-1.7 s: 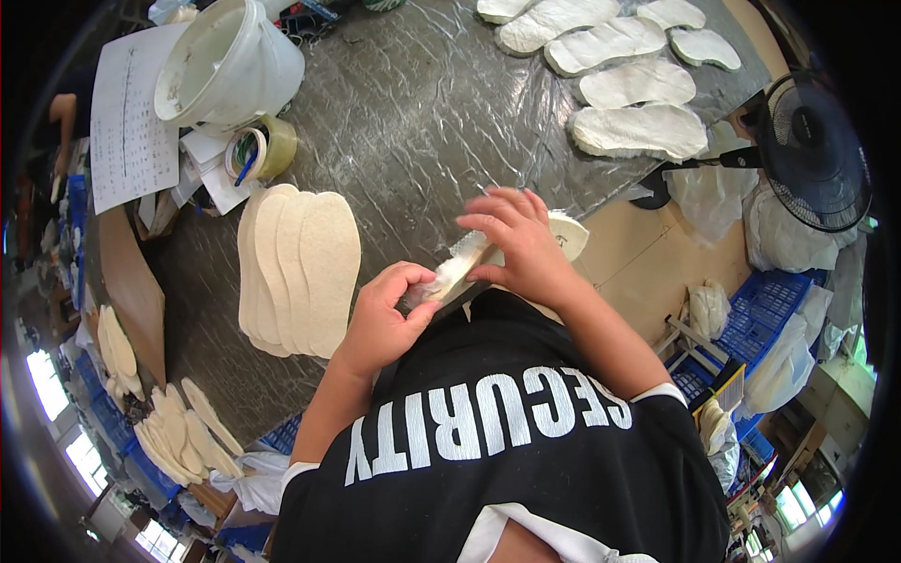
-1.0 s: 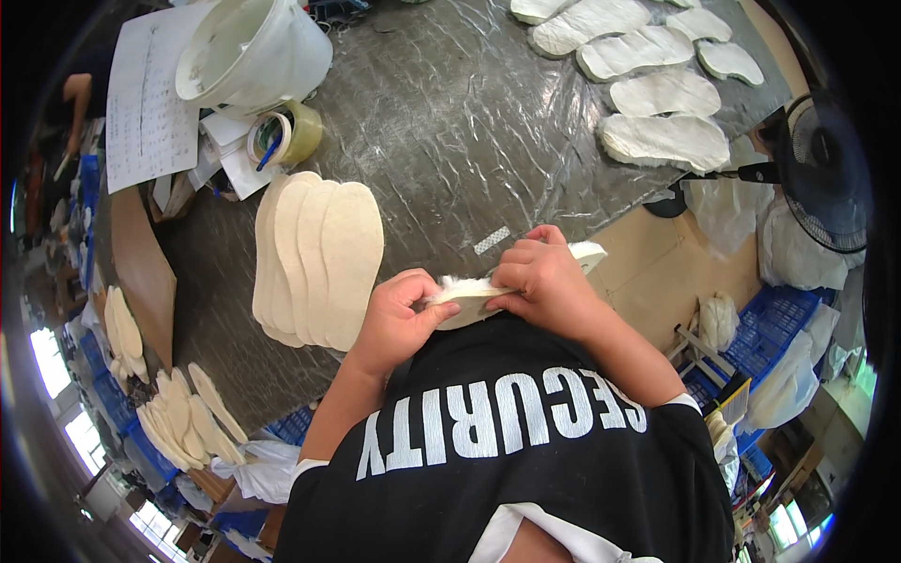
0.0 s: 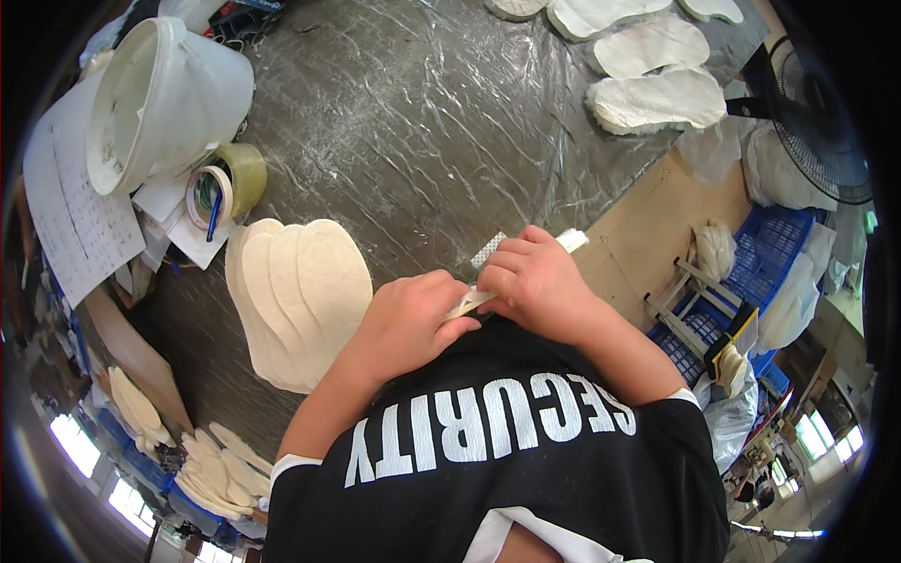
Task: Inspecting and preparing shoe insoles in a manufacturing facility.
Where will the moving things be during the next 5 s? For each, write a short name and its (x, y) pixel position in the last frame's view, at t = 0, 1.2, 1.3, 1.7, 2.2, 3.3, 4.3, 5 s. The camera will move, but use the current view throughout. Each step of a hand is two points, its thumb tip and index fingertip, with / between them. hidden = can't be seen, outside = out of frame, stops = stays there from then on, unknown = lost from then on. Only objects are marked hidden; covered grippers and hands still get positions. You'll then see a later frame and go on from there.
beige insole with white fleece lining: (481, 296) (471, 309) (472, 311) (472, 322) (472, 317) (485, 318) (487, 318) (486, 307)
left hand: (466, 321)/(456, 304) (453, 328)/(467, 323) (455, 330)/(467, 325) (467, 333)/(464, 329) (465, 334)/(461, 332) (470, 335)/(474, 330) stops
right hand: (490, 308)/(493, 287) (477, 322)/(448, 299) (478, 322)/(448, 305) (480, 370)/(456, 315) (485, 344)/(481, 315) (500, 334)/(497, 319) (504, 331)/(513, 326) (494, 331)/(491, 318)

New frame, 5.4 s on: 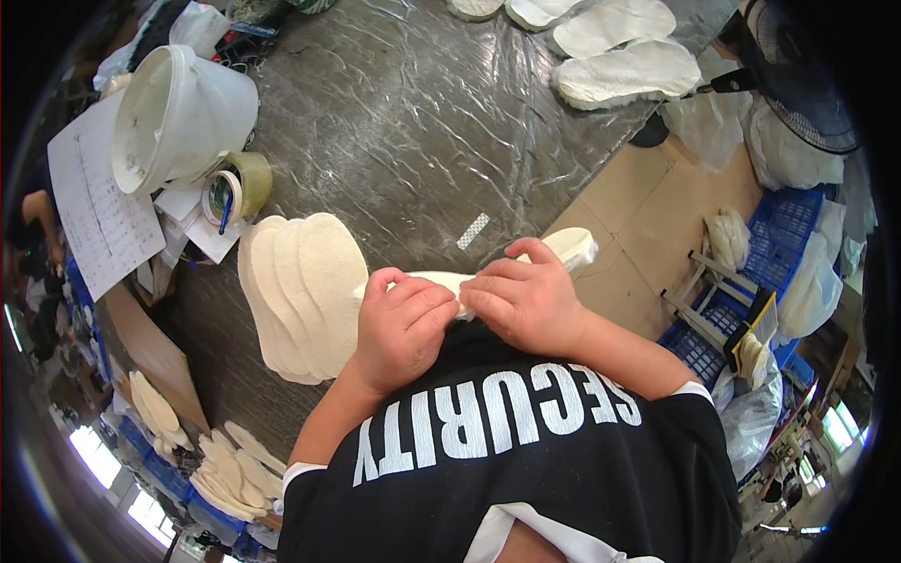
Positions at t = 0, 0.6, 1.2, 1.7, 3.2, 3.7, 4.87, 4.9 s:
beige insole with white fleece lining: (465, 286) (453, 235) (456, 238) (464, 247) (468, 265) (478, 270) (487, 291) (487, 292)
left hand: (441, 315)/(450, 307) (444, 268)/(435, 251) (463, 258)/(447, 196) (473, 275)/(474, 260) (474, 274)/(471, 267) (476, 277)/(471, 271) (483, 305)/(487, 296) (485, 305)/(487, 297)
right hand: (484, 304)/(476, 294) (492, 253)/(488, 222) (490, 265)/(471, 216) (499, 273)/(486, 236) (498, 270)/(494, 259) (498, 262)/(498, 257) (508, 289)/(515, 282) (508, 290)/(514, 284)

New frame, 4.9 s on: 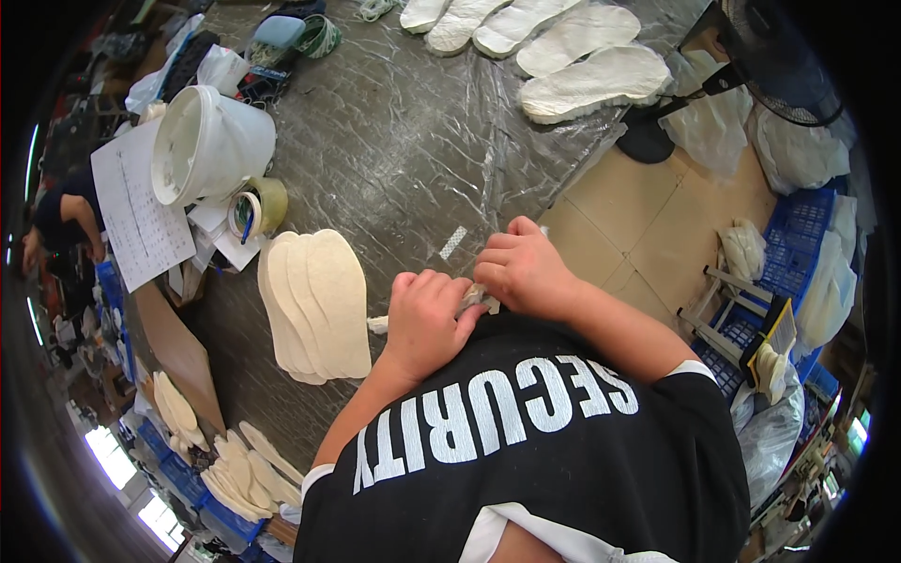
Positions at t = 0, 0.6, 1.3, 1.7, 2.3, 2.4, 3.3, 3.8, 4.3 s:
beige insole with white fleece lining: (472, 294) (472, 291) (461, 251) (452, 231) (273, 453) (266, 452) (264, 462) stops
left hand: (463, 303)/(463, 294) (463, 302)/(467, 287) (442, 278)/(443, 268) (429, 305)/(421, 296) (246, 463)/(243, 456) (239, 467)/(238, 459) (262, 398)/(275, 378) (290, 415)/(337, 393) (317, 372)/(322, 354)
right hand: (486, 290)/(489, 283) (486, 293)/(484, 287) (486, 239)/(483, 199) (459, 177)/(446, 158) (374, 297)/(373, 298) (364, 315)/(364, 316) (247, 529)/(243, 527) (277, 545)/(276, 541) (270, 359)/(265, 346)

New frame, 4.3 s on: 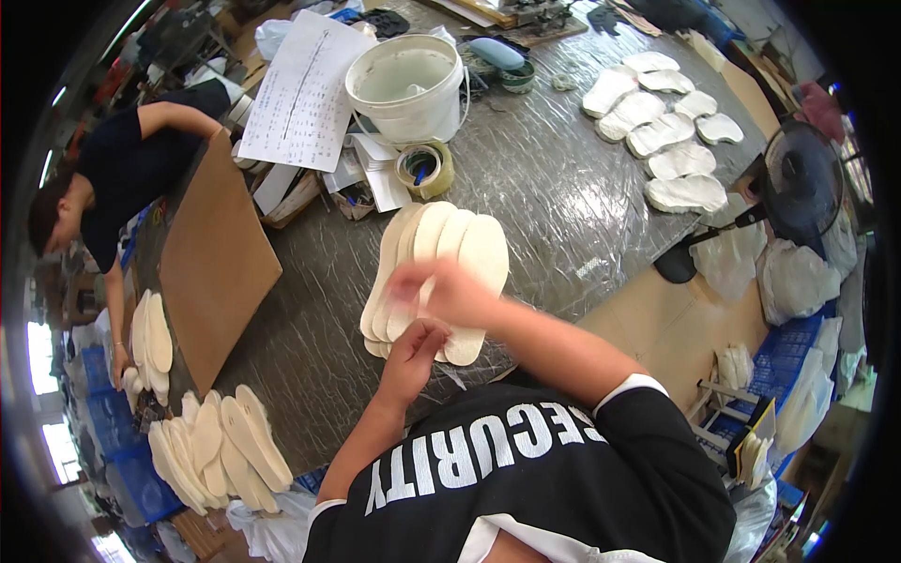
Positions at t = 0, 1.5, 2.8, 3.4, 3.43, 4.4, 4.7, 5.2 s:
beige insole marked 6T: (479, 281) (528, 295) (402, 362) (508, 286) (498, 286) (574, 236) stops
white fleece insole lining: (686, 194) (691, 195) (557, 259) (564, 249) (564, 249) (590, 247) (596, 247) (598, 247)
left hand: (431, 343)/(438, 329) (480, 296)/(481, 292) (407, 418)/(406, 384) (475, 349)/(454, 319) (471, 346)/(452, 319) (539, 307)/(529, 267) stops
right hand: (415, 298)/(411, 284) (645, 215)/(648, 212) (501, 322)/(498, 307) (543, 265)/(528, 248) (551, 264)/(537, 245) (594, 245)/(577, 237) stops

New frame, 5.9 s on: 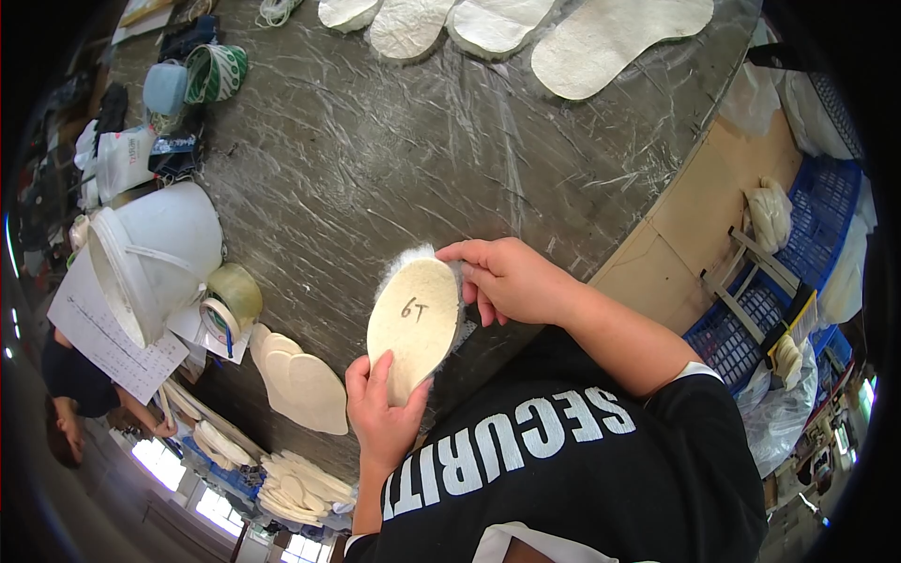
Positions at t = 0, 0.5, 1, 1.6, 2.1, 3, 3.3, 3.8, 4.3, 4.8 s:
beige insole marked 6T: (412, 329) (427, 331) (450, 333) (454, 330) (448, 328) (449, 323) (440, 318) (428, 315) (447, 322) (434, 320)
white fleece insole lining: (459, 318) (390, 289) (402, 330) (382, 331) (374, 323) (376, 314) (366, 310) (368, 306) (376, 313) (376, 301)
left hand: (421, 388)/(387, 358) (445, 389)/(403, 355) (464, 391)/(435, 361) (453, 382)/(433, 360) (446, 378)/(428, 356) (450, 376)/(424, 353) (446, 371)/(416, 346) (440, 370)/(416, 337) (445, 372)/(421, 340) (448, 372)/(387, 317)
right hand: (463, 273)/(438, 265) (477, 284)/(452, 265) (497, 287)/(478, 244) (445, 261)/(445, 254) (427, 257)/(436, 250) (417, 246)/(429, 241) (406, 234)/(419, 233) (434, 260)/(423, 230) (432, 252)/(438, 247) (433, 250)/(436, 244)

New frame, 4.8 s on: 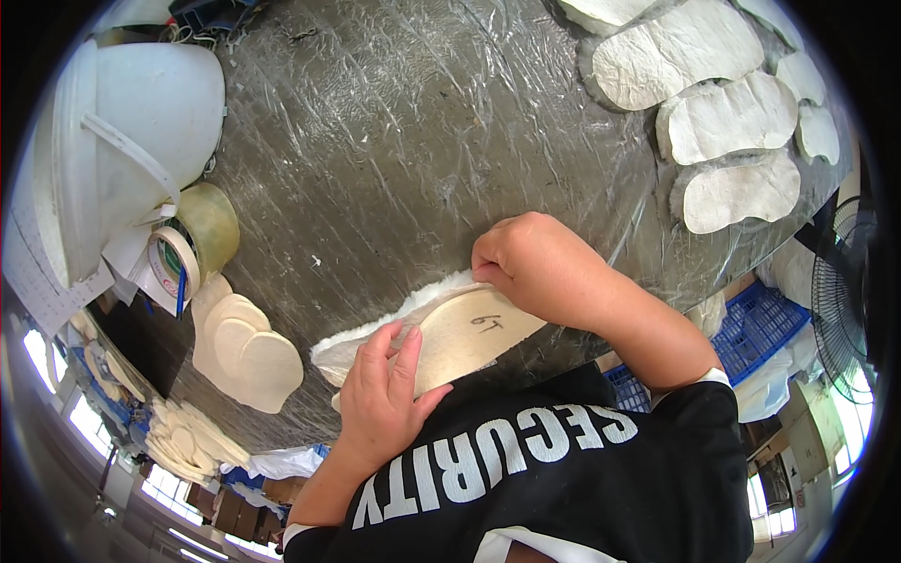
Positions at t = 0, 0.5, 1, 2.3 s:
beige insole marked 6T: (453, 342) (450, 336) (451, 331) (413, 304)
white fleece insole lining: (414, 311) (413, 300) (415, 294) (458, 319)
left hand: (442, 393)/(413, 329) (435, 389)/(406, 315) (438, 386)/(406, 313) (417, 373)/(375, 285)
right hand: (487, 274)/(489, 268) (494, 254)/(492, 250) (518, 283)/(515, 260) (475, 327)/(466, 317)

